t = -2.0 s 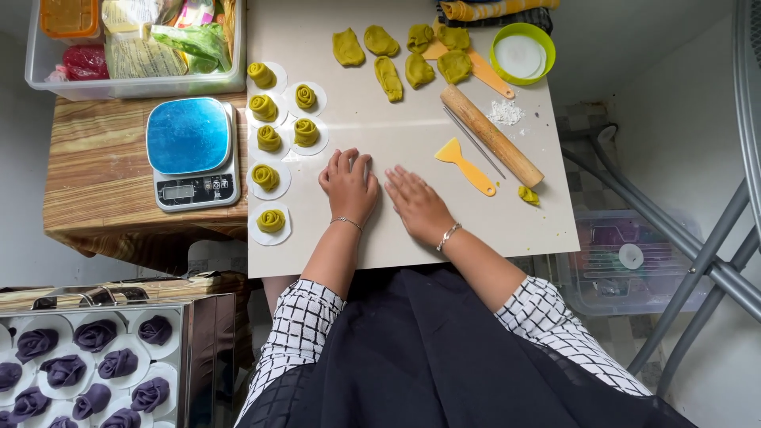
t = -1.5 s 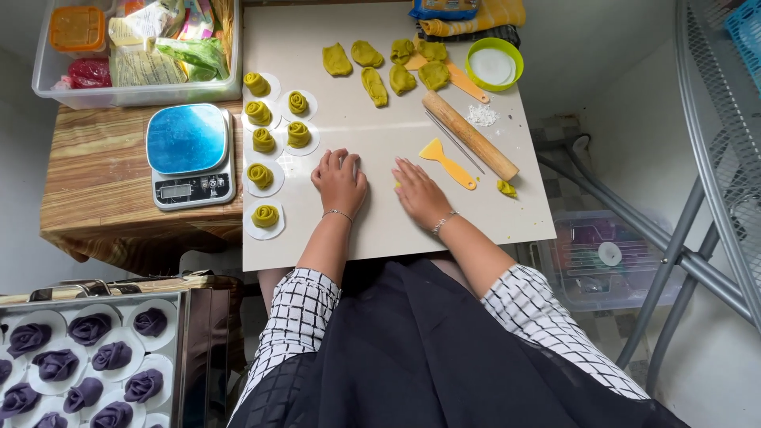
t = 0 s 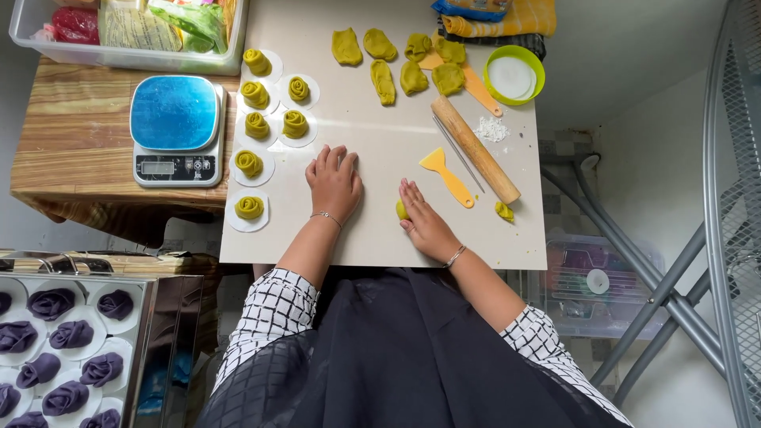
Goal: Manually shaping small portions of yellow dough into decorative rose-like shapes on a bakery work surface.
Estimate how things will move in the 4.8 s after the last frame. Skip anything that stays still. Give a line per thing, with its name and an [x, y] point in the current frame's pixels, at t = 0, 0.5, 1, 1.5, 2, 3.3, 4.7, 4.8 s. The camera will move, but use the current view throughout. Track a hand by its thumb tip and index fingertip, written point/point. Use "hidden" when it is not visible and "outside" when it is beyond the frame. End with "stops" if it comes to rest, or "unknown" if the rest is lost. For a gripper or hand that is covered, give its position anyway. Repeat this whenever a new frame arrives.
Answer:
right hand: [402, 219]/[399, 189] [392, 224]/[390, 198] [396, 201]/[389, 191] [380, 212]/[374, 195] [387, 191]/[391, 174] [392, 189]/[393, 170] [407, 223]/[407, 197] [407, 223]/[407, 197]

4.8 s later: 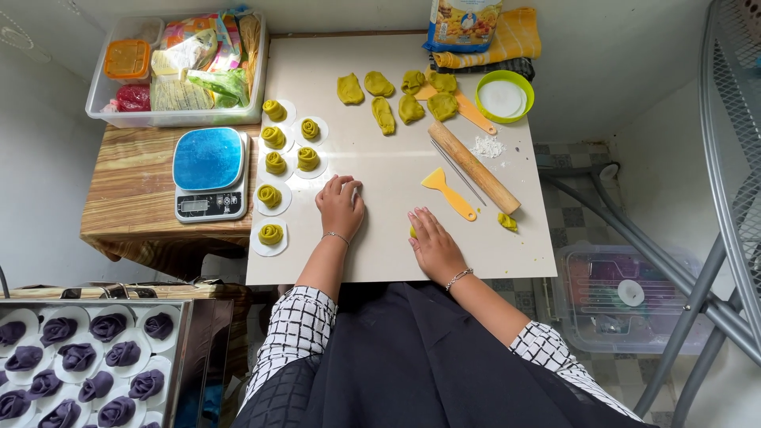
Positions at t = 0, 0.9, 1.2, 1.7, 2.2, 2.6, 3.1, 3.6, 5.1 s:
small yellow dough ball: [414, 232] [414, 233] [408, 213] [407, 225] [406, 225] [405, 224] [405, 223] hidden [411, 231]
left hand: [355, 196]/[359, 185] [349, 239]/[349, 218] stops
right hand: [411, 239]/[409, 215] [407, 239]/[407, 214] [399, 208]/[400, 190] [401, 230]/[405, 211] [398, 236]/[390, 219] [397, 209]/[397, 195] [398, 230]/[407, 208] [395, 236]/[386, 217] [412, 237]/[407, 216]

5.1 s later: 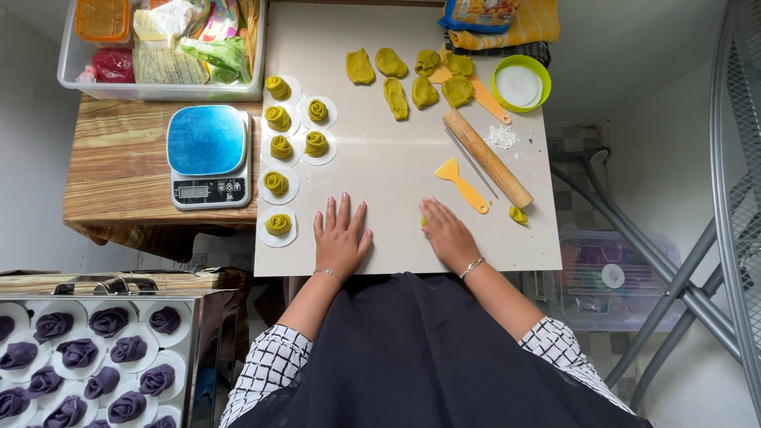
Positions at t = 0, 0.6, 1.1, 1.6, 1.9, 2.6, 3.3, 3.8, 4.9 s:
small yellow dough ball: [424, 221] [412, 225] [415, 215] [418, 205] hidden hidden [406, 216] [420, 215] hidden
right hand: [425, 227]/[421, 206] [411, 233]/[405, 212] [396, 212]/[390, 195] [414, 207]/[415, 186] [393, 220]/[386, 202] [387, 223]/[389, 194] [391, 221]/[397, 192] [456, 211]/[447, 202] [395, 208]/[398, 188]

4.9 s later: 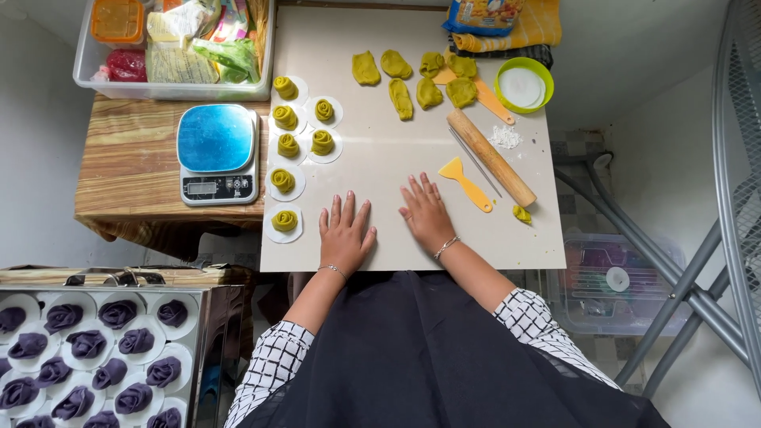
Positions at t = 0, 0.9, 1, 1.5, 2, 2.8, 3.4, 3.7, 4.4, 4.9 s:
small yellow dough ball: hidden [408, 210] [409, 210] [416, 211] [422, 212] [422, 205] [425, 216] [424, 216] stops
right hand: [399, 208]/[403, 188] [393, 230]/[386, 215] [403, 233]/[396, 218] [389, 215]/[388, 201] [414, 215]/[415, 197] [416, 208]/[420, 190] [423, 223]/[423, 202] [408, 207]/[407, 191] [406, 206]/[403, 188] [416, 220]/[416, 199]

